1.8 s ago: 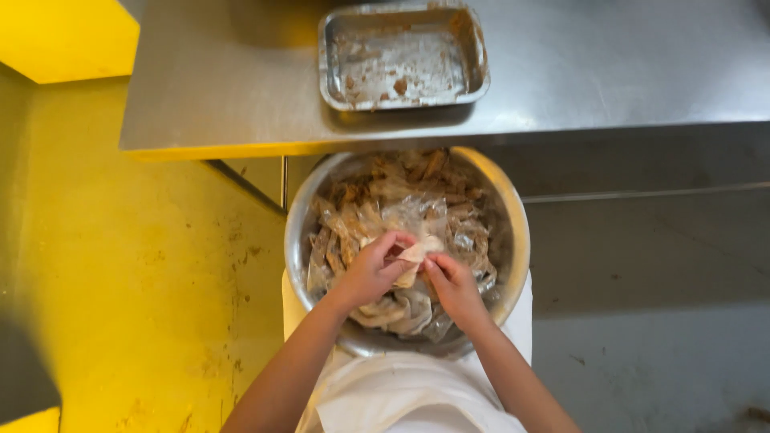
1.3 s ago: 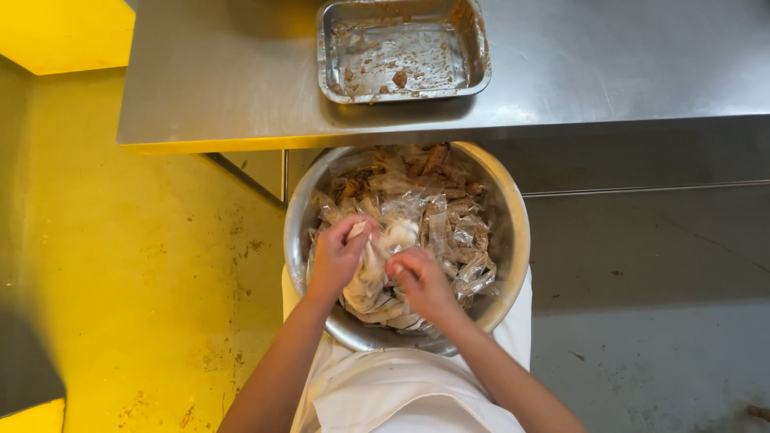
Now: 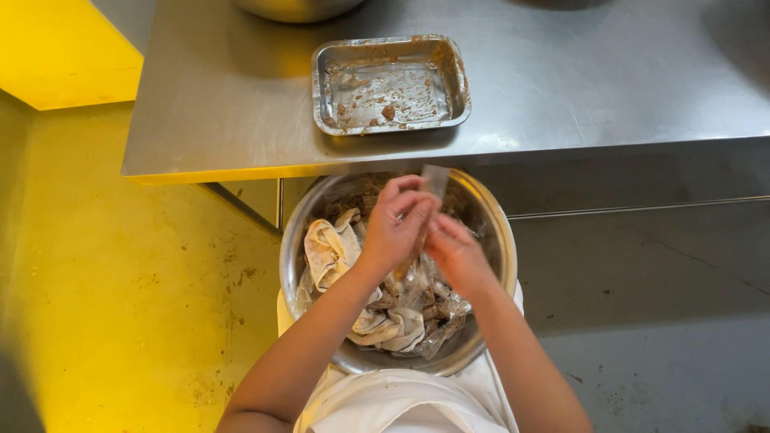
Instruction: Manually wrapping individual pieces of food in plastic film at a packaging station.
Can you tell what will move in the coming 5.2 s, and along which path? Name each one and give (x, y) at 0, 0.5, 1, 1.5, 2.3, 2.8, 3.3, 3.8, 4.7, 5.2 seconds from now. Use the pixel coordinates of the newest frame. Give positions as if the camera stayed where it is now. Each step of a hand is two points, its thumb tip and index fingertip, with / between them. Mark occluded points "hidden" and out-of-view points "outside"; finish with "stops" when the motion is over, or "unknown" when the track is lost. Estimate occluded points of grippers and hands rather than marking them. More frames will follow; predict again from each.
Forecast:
brown food roll in clear film: (422, 235) (402, 272) (413, 248) (402, 260) (379, 263) (395, 274) (393, 272) (400, 268) (423, 290) (419, 296)
left hand: (429, 204)/(438, 204) (356, 186)/(360, 182) (384, 221)/(355, 194) (403, 241)/(414, 251) (353, 233)/(363, 243) (367, 245)/(376, 264) (351, 229)/(356, 221) (346, 239)/(354, 233) (422, 294)/(422, 290) (419, 301)/(415, 296)
right hand: (424, 226)/(416, 213) (405, 255)/(395, 262) (419, 251)/(406, 255) (411, 263)/(402, 273) (383, 269)/(386, 268) (409, 245)/(405, 254) (413, 258)/(409, 257) (424, 260)/(419, 261) (428, 289)/(424, 287) (425, 298)/(441, 290)

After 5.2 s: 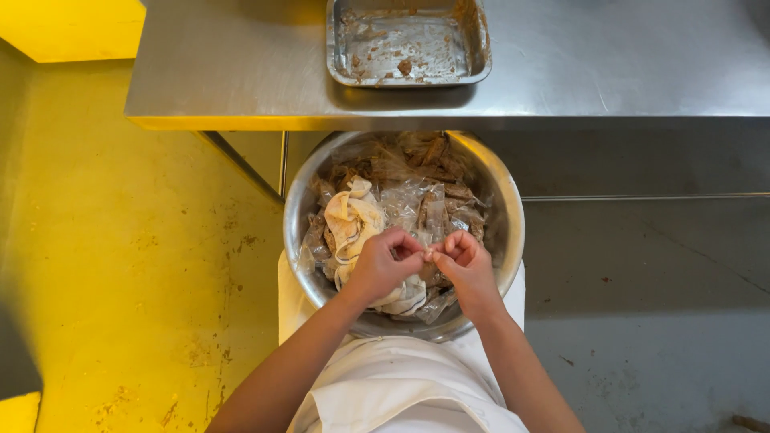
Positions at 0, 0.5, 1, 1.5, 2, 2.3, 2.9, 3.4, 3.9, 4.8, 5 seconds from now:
white cloth with dark stripe: (356, 235) (356, 235) (356, 235) (363, 257) (391, 265) (376, 256) (364, 227) stops
brown food roll in clear film: (427, 255) (405, 270) (414, 262) (412, 270) (394, 267) (396, 250) hidden hidden hidden hidden hidden
brown food roll in clear film: hidden hidden hidden hidden hidden hidden hidden (486, 195) (429, 246) (433, 240) (437, 239)
left hand: (427, 259)/(422, 255) (401, 270)/(401, 268) (407, 256)/(413, 257) (368, 219)/(360, 213) (384, 253)/(392, 258) (360, 211)/(360, 194) (411, 115)/(405, 75) (428, 266)/(439, 254) (436, 166)/(446, 176) (427, 236)/(449, 218) (402, 197)/(393, 173)
right hand: (432, 257)/(450, 249) (413, 273)/(419, 279) (409, 255)/(404, 257) (416, 244)/(408, 249) (396, 273)/(385, 258) (406, 256)/(398, 264) (457, 194)/(446, 185) (484, 193)/(480, 196) (447, 212)/(436, 217) (429, 230)/(418, 248) (444, 245)/(429, 261)

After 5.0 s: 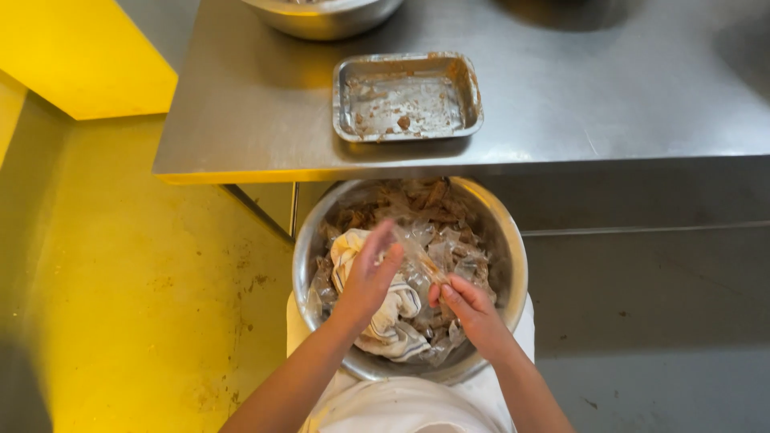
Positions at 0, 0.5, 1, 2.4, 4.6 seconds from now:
brown food roll in clear film: (438, 281) (435, 297) hidden (421, 259) (420, 281)
left hand: (401, 245)/(394, 220) (444, 273)/(455, 286) (394, 273)/(394, 309) (429, 293)/(433, 316) (406, 285)/(401, 258)
right hand: (444, 287)/(431, 303) (441, 288)/(419, 273) (400, 284)/(400, 307) (431, 251)/(427, 256) (440, 279)/(438, 278)

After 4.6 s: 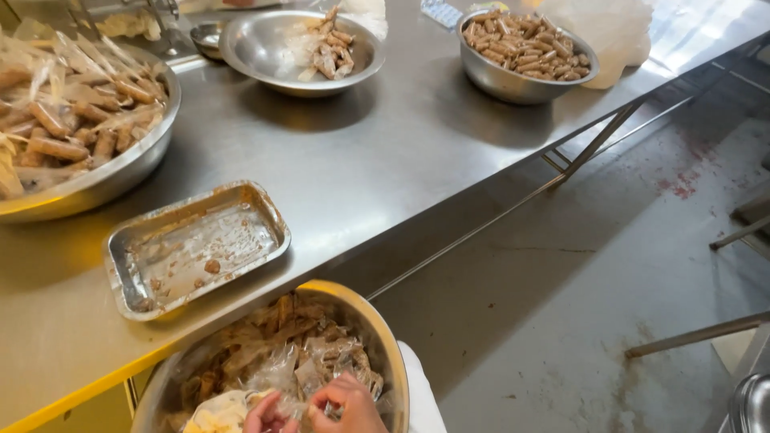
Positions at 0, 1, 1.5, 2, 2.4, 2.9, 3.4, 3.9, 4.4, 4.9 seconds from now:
white cloth with dark stripe: (226, 415) (226, 415) (226, 415) outside outside outside outside outside stops
brown food roll in clear film: (301, 415) outside outside outside outside outside outside hidden hidden hidden
left hand: (292, 422)/(275, 395) outside outside outside/(221, 427) outside outside outside/(231, 411) (207, 371)/(197, 343) (273, 377)/(286, 385) (186, 392)/(214, 403)
right hand: (314, 409)/(311, 409) outside/(307, 432) outside outside outside outside (280, 424)/(266, 428) (314, 418)/(311, 417) (295, 397)/(283, 406) outside

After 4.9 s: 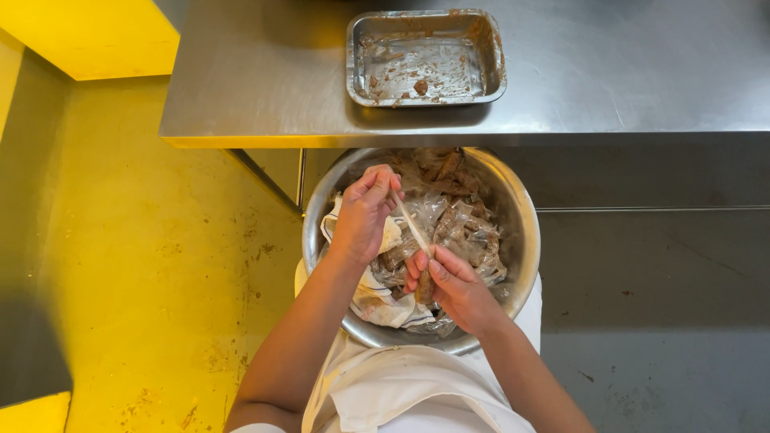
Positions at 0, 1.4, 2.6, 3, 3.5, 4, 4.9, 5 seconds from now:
white cloth with dark stripe: (373, 277) (373, 277) (373, 277) (373, 277) (373, 277) (373, 277) (385, 251) (379, 254)
brown food roll in clear film: (425, 283) (522, 263) (442, 243) (416, 274) (417, 275) (422, 285) (378, 271) (382, 275)
left hand: (384, 170)/(397, 191) (397, 162)/(407, 120) (425, 249)/(433, 234) (414, 274)/(413, 273) (416, 277)/(419, 271) (416, 256)/(420, 252) (363, 238)/(368, 248) (368, 233)/(368, 230)
right hand: (432, 261)/(420, 267) (530, 261)/(517, 262) (459, 238)/(455, 235) (425, 277)/(421, 271) (420, 277)/(423, 273) (418, 270)/(409, 269) (387, 270)/(380, 282) (393, 268)/(384, 275)

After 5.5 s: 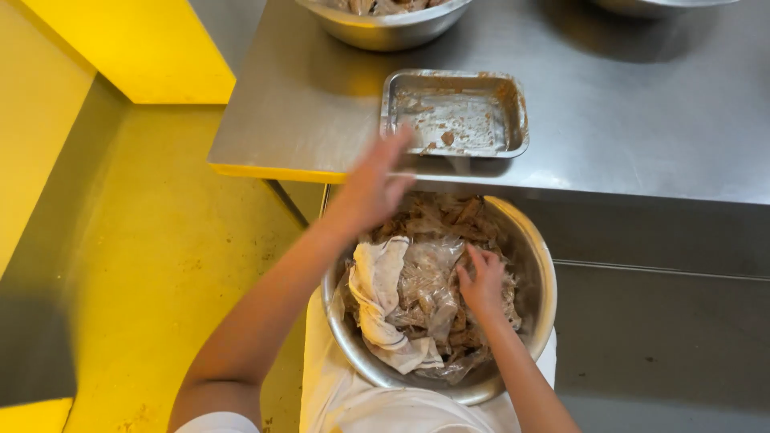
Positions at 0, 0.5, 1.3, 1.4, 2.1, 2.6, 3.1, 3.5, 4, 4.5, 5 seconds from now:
brown food roll in clear film: hidden (488, 256) (433, 282) (431, 281) (446, 256) (438, 293) (442, 294) (435, 301) (439, 298) (433, 305) (432, 312)
left hand: (412, 178)/(412, 143) (487, 253)/(488, 229) (437, 227)/(442, 258) (426, 223)/(431, 254) (446, 298)/(447, 321) (437, 258)/(433, 279) (440, 298)/(443, 293) (431, 306)/(430, 305) (433, 302)/(432, 299) (426, 299)/(426, 298) (428, 312)/(429, 310)
right hand: (461, 269)/(466, 251) (496, 238)/(485, 245) (436, 280)/(420, 285) (437, 281)/(424, 293) (465, 255)/(462, 260) (456, 280)/(454, 283) (447, 298)/(443, 296) (439, 301)/(449, 290) (440, 297)/(452, 292) (438, 300)/(450, 294) (438, 314)/(448, 315)

